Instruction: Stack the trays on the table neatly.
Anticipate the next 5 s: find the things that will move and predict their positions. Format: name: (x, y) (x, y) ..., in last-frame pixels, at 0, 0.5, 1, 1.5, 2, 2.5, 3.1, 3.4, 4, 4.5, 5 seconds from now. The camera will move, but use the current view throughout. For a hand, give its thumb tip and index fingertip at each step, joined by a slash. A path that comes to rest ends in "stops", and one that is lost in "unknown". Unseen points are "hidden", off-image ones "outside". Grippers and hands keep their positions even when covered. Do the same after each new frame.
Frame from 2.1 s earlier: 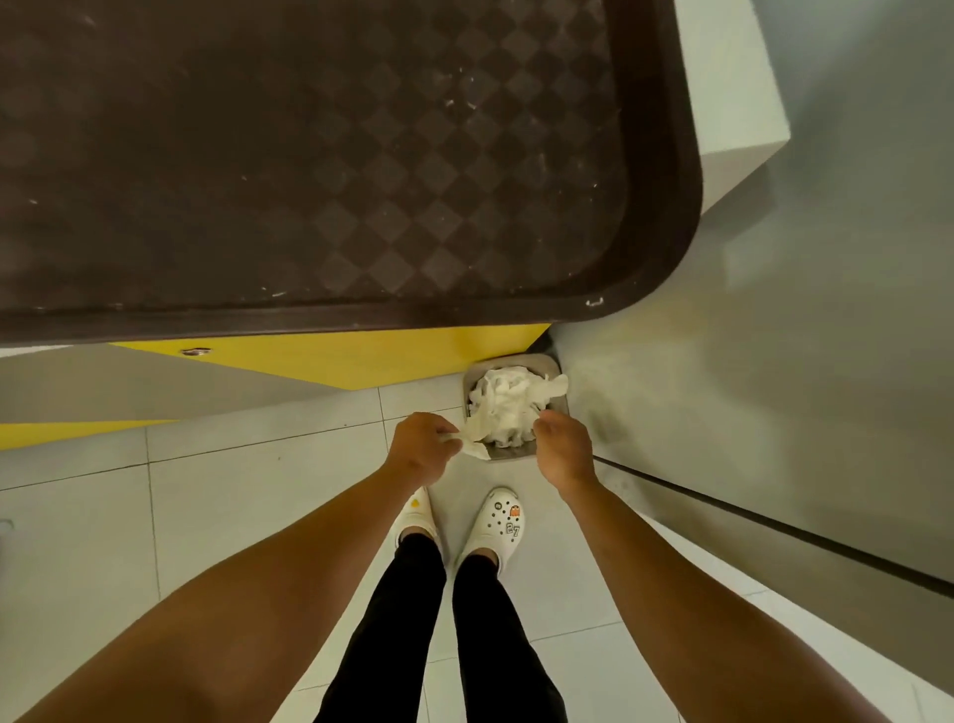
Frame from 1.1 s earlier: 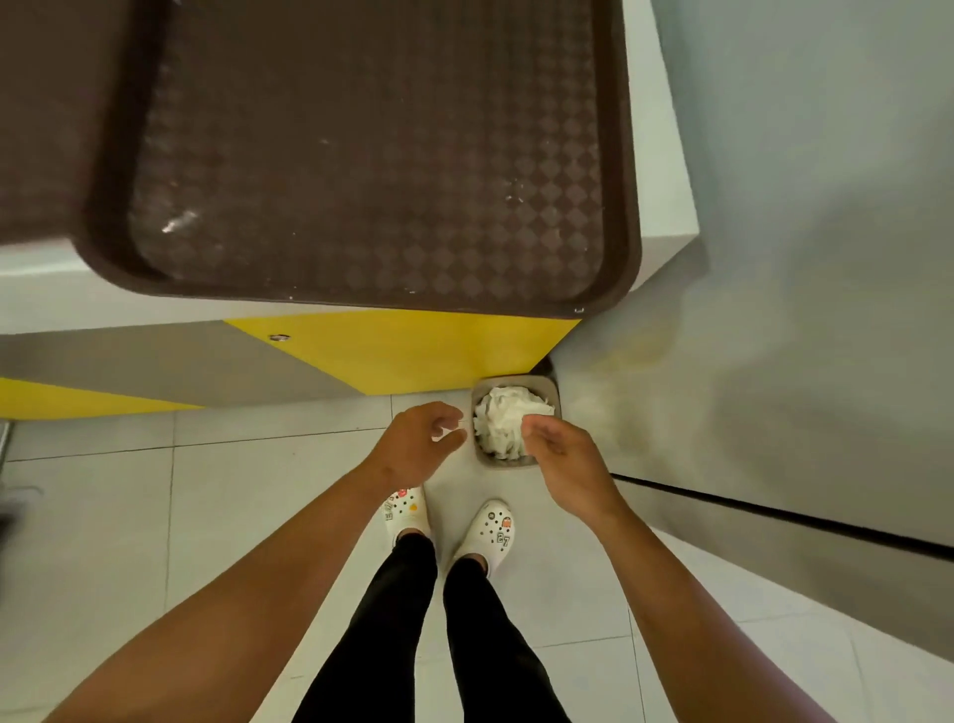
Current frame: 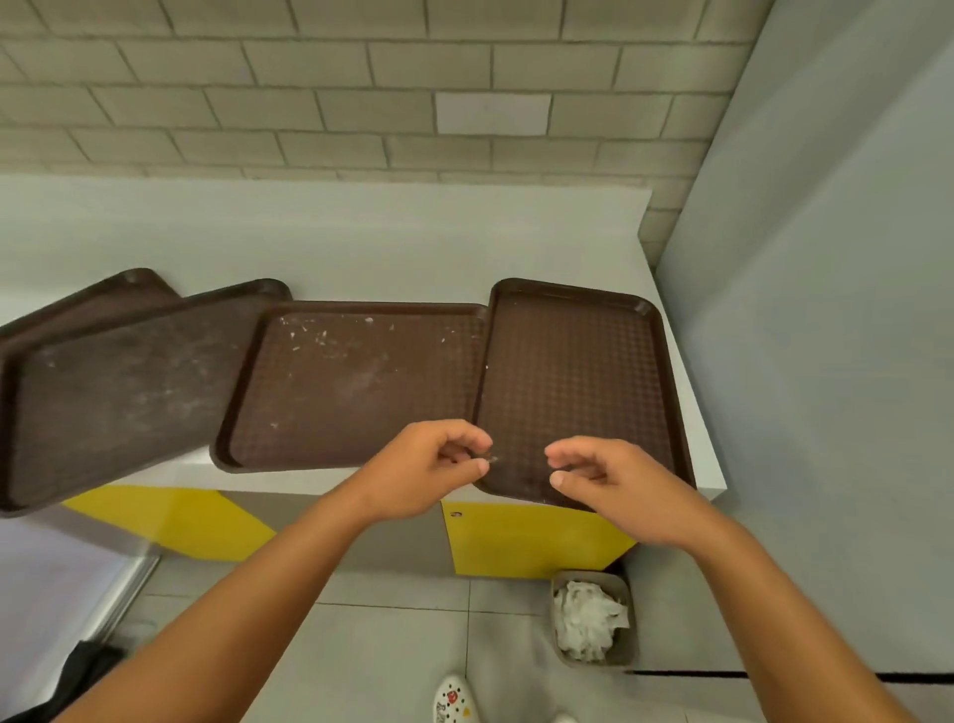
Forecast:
brown checkered tray: (574, 385) (574, 385) (575, 387) (582, 381) (606, 376) stops
brown tray with white flecks: (358, 383) (358, 383) (358, 383) (358, 383) (358, 383) (380, 395) (373, 393) (368, 398) (362, 376) (371, 383) (411, 382)
left hand: (484, 465)/(492, 450) (472, 393)/(474, 378) (484, 372)/(486, 352) (494, 374)/(494, 357) (364, 360)/(368, 345) (259, 358)/(259, 332) (232, 347)/(245, 325) (227, 355)/(239, 331) (238, 395)/(226, 345) (252, 364)/(258, 345) (295, 397)/(299, 380)
right hand: (553, 475)/(542, 448) (602, 404)/(603, 378) (590, 404)/(616, 371) (597, 394)/(616, 361) (477, 373)/(488, 350) (466, 387)/(468, 353) (500, 390)/(494, 358) (477, 382)/(482, 359) (377, 399)/(402, 382) (447, 393)/(430, 364) (431, 399)/(464, 376)

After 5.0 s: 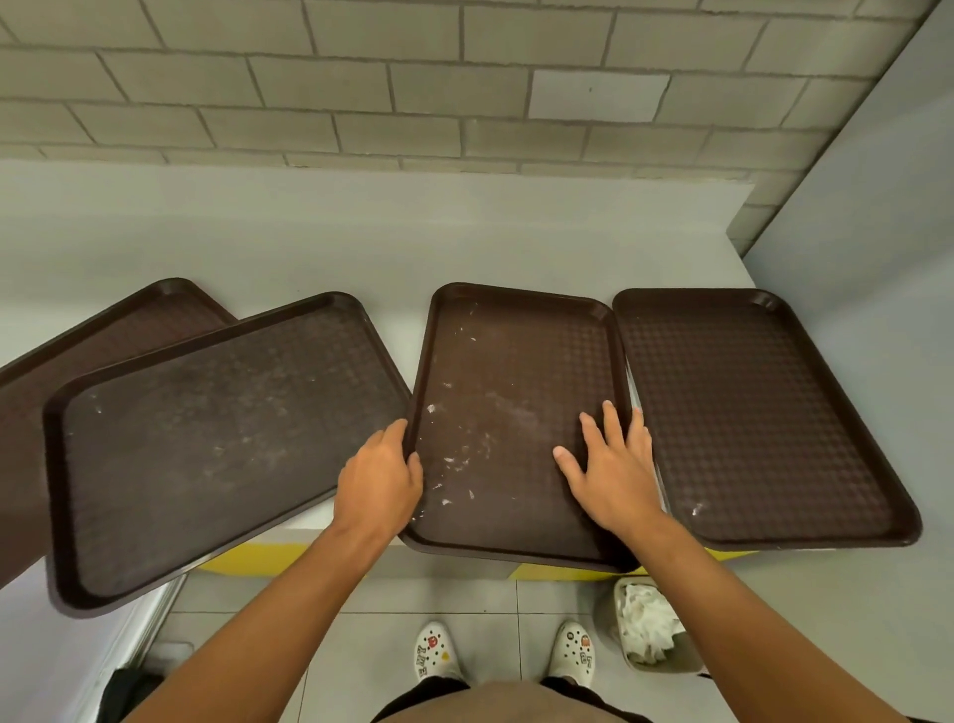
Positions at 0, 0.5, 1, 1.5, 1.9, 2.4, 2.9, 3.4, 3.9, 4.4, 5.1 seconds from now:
brown checkered tray: (745, 405) (745, 405) (745, 405) (745, 405) (745, 405) (749, 407) (758, 402) (776, 413) (767, 378) (690, 373) (549, 418)
left hand: (412, 450)/(410, 428) (430, 462)/(424, 430) (474, 441)/(468, 427) (628, 427)/(623, 414) (692, 424)/(674, 398) (708, 435)/(673, 402) (705, 433)/(675, 402) (711, 427)/(677, 398) (677, 407)/(663, 357) (584, 405)/(571, 352) (445, 441)/(448, 397)
right hand: (562, 445)/(587, 412) (557, 451)/(580, 412) (601, 441)/(610, 402) (777, 423)/(786, 393) (827, 434)/(837, 406) (839, 442)/(836, 418) (902, 436)/(870, 396) (939, 436)/(906, 393) (924, 401)/(908, 362) (776, 389)/(808, 358) (617, 458)/(654, 408)

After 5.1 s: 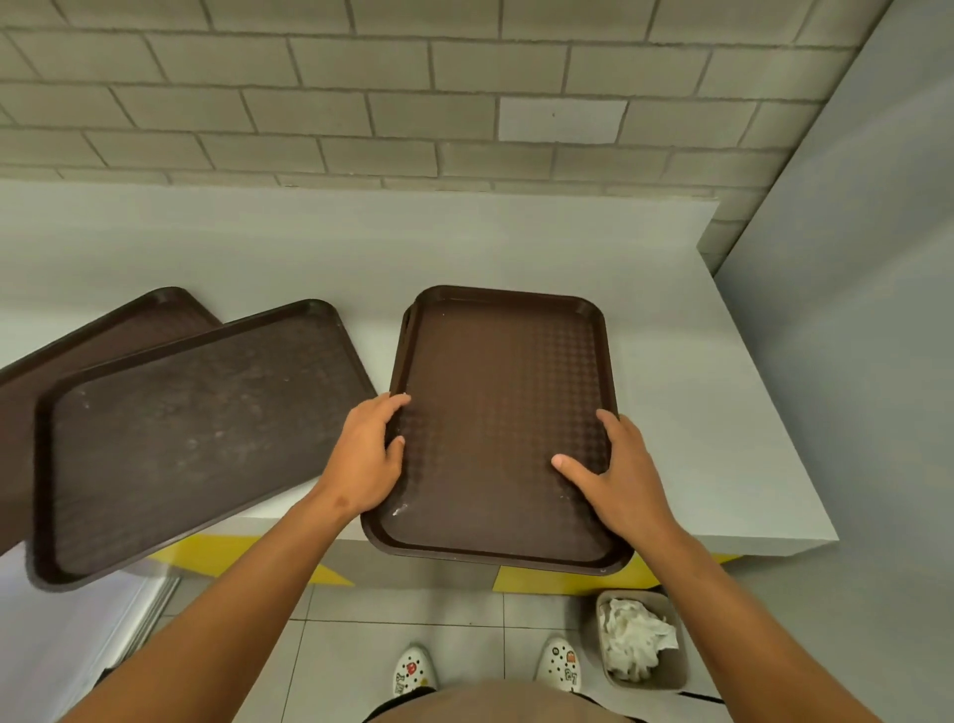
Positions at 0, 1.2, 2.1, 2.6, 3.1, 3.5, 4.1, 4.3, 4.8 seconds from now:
brown checkered tray: (502, 417) (491, 414) (516, 414) (526, 412) stops
brown tray with white flecks: (496, 428) (490, 418) (514, 418) hidden hidden hidden hidden hidden hidden
scuffed gray-brown tray: (197, 432) (197, 432) (197, 432) (197, 432) (197, 432) (253, 429) (293, 416) (343, 413) (470, 418)
left hand: (399, 436)/(405, 396) (378, 471)/(373, 438) (407, 486)/(410, 453) (284, 482)/(282, 463) (80, 507)/(47, 483) (64, 504)/(18, 483) (91, 483)/(58, 453) (157, 463)/(125, 435) (318, 437)/(302, 409)
right hand: (559, 453)/(601, 408) (589, 456)/(600, 429) (616, 453)/(624, 445) (551, 415)/(572, 393) (357, 413)/(368, 380) (351, 399)/(363, 392) (394, 385)/(402, 379) (450, 392)/(461, 386) (596, 421)/(610, 415)

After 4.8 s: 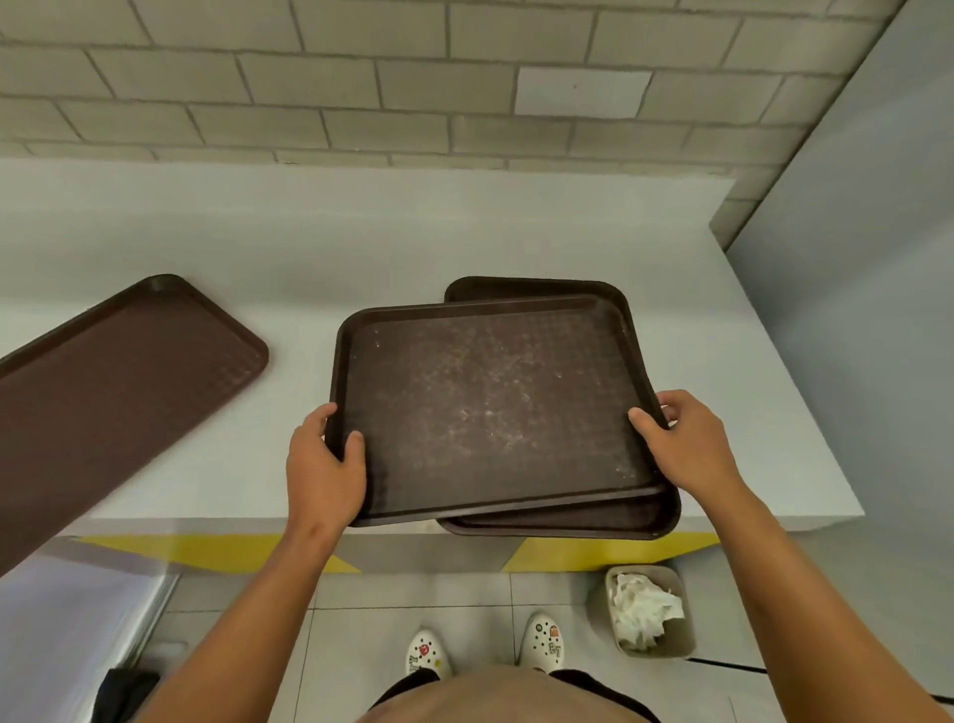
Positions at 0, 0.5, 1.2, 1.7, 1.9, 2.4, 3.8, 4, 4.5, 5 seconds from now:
scuffed gray-brown tray: (492, 405) (539, 408) (550, 389) (554, 397) (555, 397) (560, 393) (533, 394) (523, 387) stops
left hand: (352, 432)/(331, 403) (400, 443)/(379, 415) (455, 458)/(408, 419) (447, 443)/(404, 405) (433, 446)/(442, 416) (437, 443)/(443, 422) (426, 456)/(428, 426) (417, 444)/(417, 416) (417, 446)/(420, 419) (390, 424)/(374, 410)
right hand: (637, 408)/(648, 401) (669, 396)/(683, 377) (581, 451)/(626, 405) (645, 427)/(651, 379) (646, 415)/(645, 373) (657, 415)/(654, 404) (627, 426)/(637, 396) (615, 420)/(629, 389) (616, 418)/(626, 389) (607, 391)/(610, 355)

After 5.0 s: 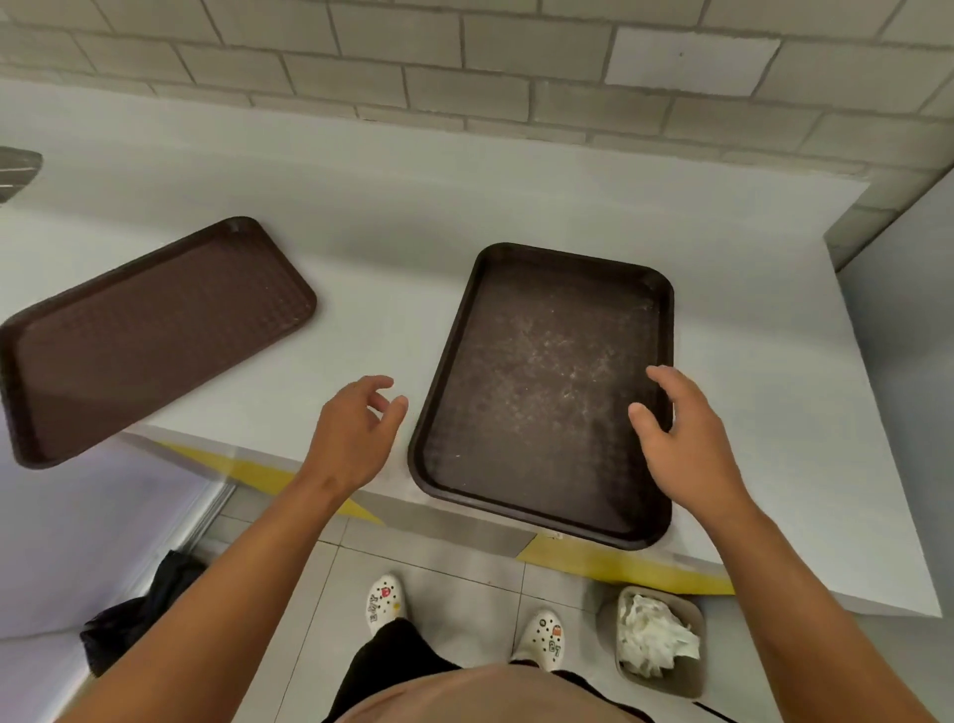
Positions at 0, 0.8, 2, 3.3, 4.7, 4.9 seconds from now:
reddish-brown tray: (152, 335) (152, 335) (175, 344) (418, 346) (548, 324) (550, 349)
left hand: (401, 394)/(391, 377) (68, 376)/(67, 368) (49, 418)/(42, 412) (269, 412)/(275, 386) (412, 320)/(421, 313) (423, 340)/(431, 334)
right hand: (635, 404)/(649, 366) (336, 335)/(337, 325) (305, 302)/(318, 300) (554, 352)/(584, 336) (659, 336)/(654, 326) (655, 355)/(662, 343)

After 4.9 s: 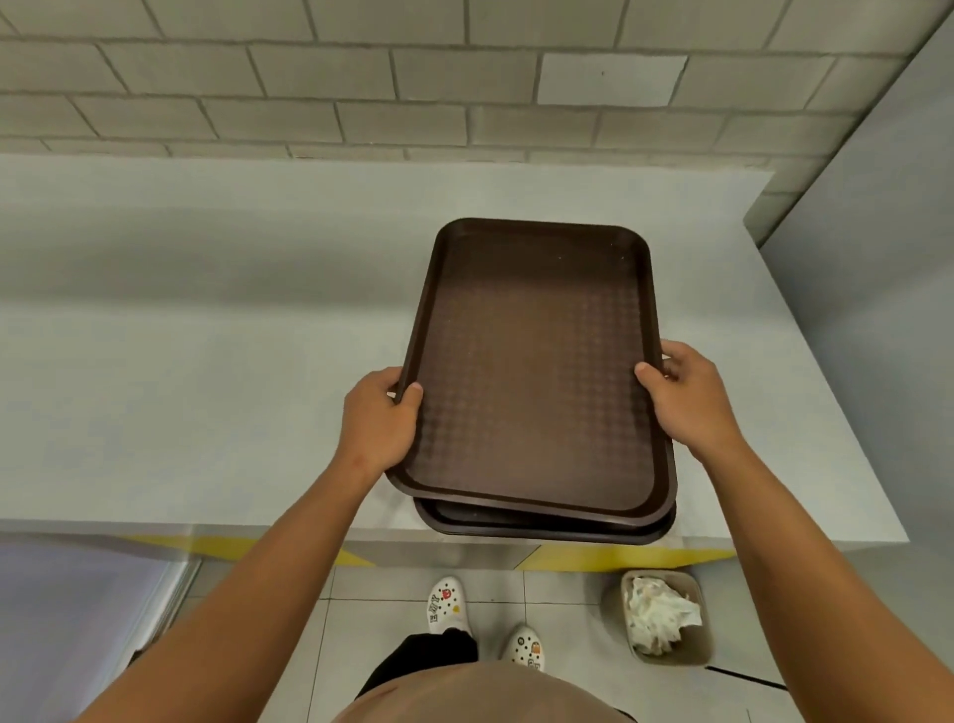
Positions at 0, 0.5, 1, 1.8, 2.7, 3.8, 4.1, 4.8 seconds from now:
reddish-brown tray: (537, 365) (548, 393) (544, 394) (536, 392) (539, 386) (539, 342) (543, 323) (593, 344)
left hand: (413, 378)/(418, 369) (435, 415)/(436, 399) (437, 423)/(427, 389) (428, 411)/(419, 380) (434, 306)/(439, 297) (414, 320)/(417, 322) (425, 348)/(424, 346) (500, 422)/(500, 412)
right hand: (639, 356)/(641, 344) (647, 388)/(644, 376) (623, 404)/(641, 379) (607, 446)/(633, 406) (398, 471)/(431, 413) (496, 454)/(489, 408) (561, 428)/(550, 413) (678, 442)/(678, 430)

